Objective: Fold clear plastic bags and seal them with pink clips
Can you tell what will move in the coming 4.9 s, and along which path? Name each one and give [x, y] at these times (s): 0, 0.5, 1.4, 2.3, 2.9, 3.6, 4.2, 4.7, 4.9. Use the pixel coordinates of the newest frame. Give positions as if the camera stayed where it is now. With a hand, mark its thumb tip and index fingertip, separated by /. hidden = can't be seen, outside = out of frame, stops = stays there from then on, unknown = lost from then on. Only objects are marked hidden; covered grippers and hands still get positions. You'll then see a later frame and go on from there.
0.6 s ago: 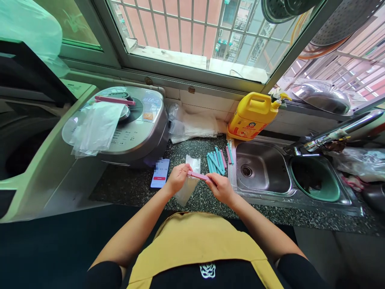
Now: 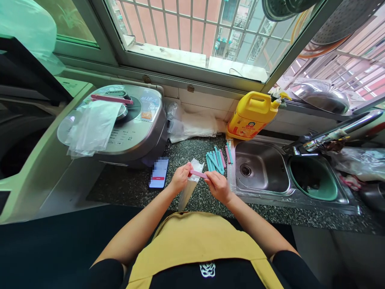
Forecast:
pink sealing clip: [199, 174] [200, 175] [216, 158] [232, 159] [231, 159] [214, 161] [209, 156] [202, 159] [197, 161]
clear plastic bag: [191, 185] [192, 185] [199, 168] [217, 180] [213, 179] [195, 176] [190, 173] [194, 176] [193, 179]
left hand: [191, 162]/[192, 174] [192, 161]/[193, 174] [200, 176]/[198, 181] [217, 174]/[215, 178] [211, 172]/[208, 177] [191, 171]/[190, 176] [188, 166]/[187, 171] [195, 167]/[195, 172] [193, 164]/[194, 168]
right hand: [206, 179]/[201, 174] [208, 180]/[202, 175] [217, 164]/[218, 165] [223, 172]/[227, 168] [231, 172]/[228, 171] [214, 171]/[213, 171] [208, 167]/[210, 164] [211, 164]/[206, 165] [208, 167]/[203, 168]

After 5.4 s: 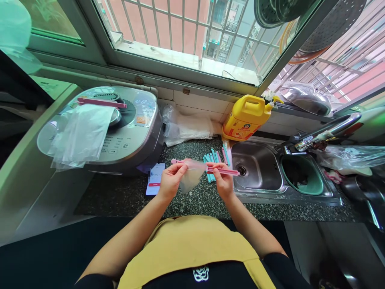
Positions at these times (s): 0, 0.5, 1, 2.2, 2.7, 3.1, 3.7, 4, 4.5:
pink sealing clip: [206, 168] [206, 171] [206, 172] [207, 173] [208, 176] [208, 177] [206, 176] [196, 177] [198, 181]
clear plastic bag: [192, 175] [191, 179] [194, 177] [194, 175] [196, 178] [196, 181] [195, 180] [194, 182] [198, 183]
left hand: [188, 166]/[187, 167] [188, 167]/[187, 169] [193, 171]/[192, 174] [190, 169]/[190, 172] [193, 172]/[190, 174] [193, 173]/[189, 172] [190, 173]/[188, 173] [190, 174]/[188, 174] [191, 180]/[190, 180]
right hand: [213, 169]/[212, 168] [206, 175]/[205, 169] [205, 174]/[203, 170] [206, 177]/[204, 173] [209, 177]/[206, 176] [208, 178]/[206, 176] [208, 183]/[207, 173] [212, 184]/[205, 177] [208, 183]/[206, 173]

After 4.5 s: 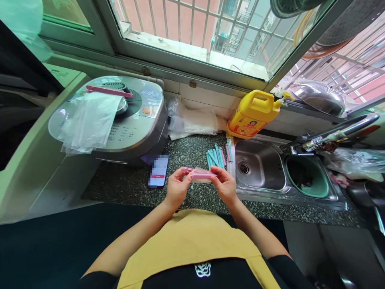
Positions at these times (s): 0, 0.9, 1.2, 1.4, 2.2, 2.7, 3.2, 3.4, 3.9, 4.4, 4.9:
pink sealing clip: [201, 174] [203, 175] [200, 173] [200, 172] [196, 168] [204, 174] [207, 176] [207, 177] [203, 175] [206, 156] [205, 154]
clear plastic bag: [200, 176] [201, 174] [200, 177] [200, 178] [195, 177] [203, 176] [206, 179] [206, 179] [204, 183] [203, 176] [203, 171]
left hand: [194, 173]/[193, 173] [192, 171]/[192, 172] [194, 172]/[192, 172] [196, 173]/[193, 173] [184, 166]/[185, 164] [195, 175]/[193, 173] [199, 177]/[198, 177] [199, 177]/[198, 178] [202, 180]/[200, 175] [200, 180]/[201, 181] [191, 180]/[193, 168]
right hand: [211, 177]/[209, 168] [212, 170]/[209, 166] [208, 176]/[205, 172] [207, 174]/[207, 176] [200, 170]/[203, 173] [211, 176]/[213, 178] [215, 179]/[217, 181] [215, 179]/[217, 182] [212, 179]/[213, 181] [216, 162]/[217, 164] [214, 158]/[216, 159]

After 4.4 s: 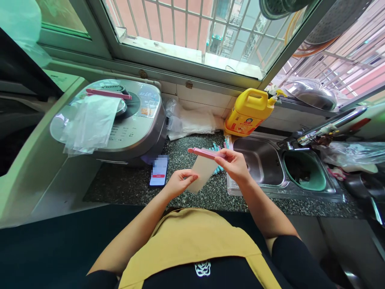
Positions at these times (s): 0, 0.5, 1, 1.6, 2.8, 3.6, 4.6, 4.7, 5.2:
pink sealing clip: [204, 153] [203, 150] [201, 147] [193, 138] [104, 66] [105, 97] stops
clear plastic bag: [202, 172] [201, 167] [200, 161] [194, 159] [105, 110] [106, 129] [96, 125] stops
left hand: [199, 176]/[201, 178] [191, 177]/[192, 165] [199, 152]/[196, 152] [193, 141]/[189, 143] [86, 116]/[88, 120] [86, 131]/[85, 140] [136, 148]/[138, 142] [162, 153]/[165, 149] [200, 137]/[201, 140]
right hand: [213, 158]/[215, 159] [212, 154]/[213, 155] [208, 160]/[204, 158] [201, 176]/[199, 180] [128, 77]/[128, 78] [120, 97]/[119, 92] [171, 105]/[170, 104] [189, 111]/[188, 112] [216, 133]/[214, 132]

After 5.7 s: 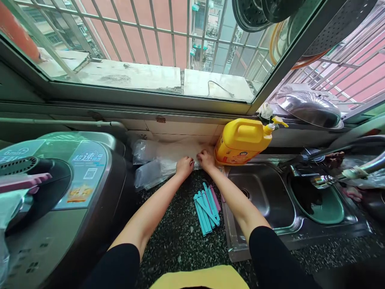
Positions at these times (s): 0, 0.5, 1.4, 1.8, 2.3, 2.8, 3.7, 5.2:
clear plastic bag: [177, 157] [183, 162] [193, 282] outside outside outside [192, 276] [189, 235]
left hand: [193, 162]/[193, 163] [196, 169]/[196, 173] outside outside outside outside [153, 274]/[152, 263] [149, 258]/[154, 247]
right hand: [199, 158]/[197, 157] [204, 164]/[201, 165] outside outside outside outside/[227, 286] [231, 241]/[227, 228] [226, 233]/[223, 230]

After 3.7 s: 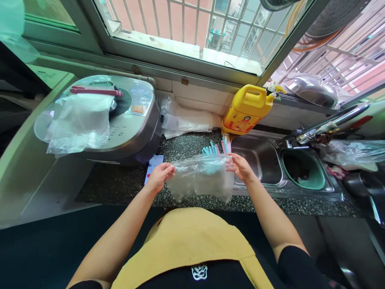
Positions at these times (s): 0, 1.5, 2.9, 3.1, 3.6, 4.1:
clear plastic bag: [200, 177] [199, 160] [196, 175] [200, 173] [213, 180] [223, 170]
left hand: [178, 166]/[174, 169] [174, 161]/[175, 163] [179, 181]/[177, 179] [178, 182]/[176, 180] [209, 169]/[209, 166] [209, 184]/[207, 192]
right hand: [229, 159]/[226, 159] [225, 163]/[222, 168] unknown

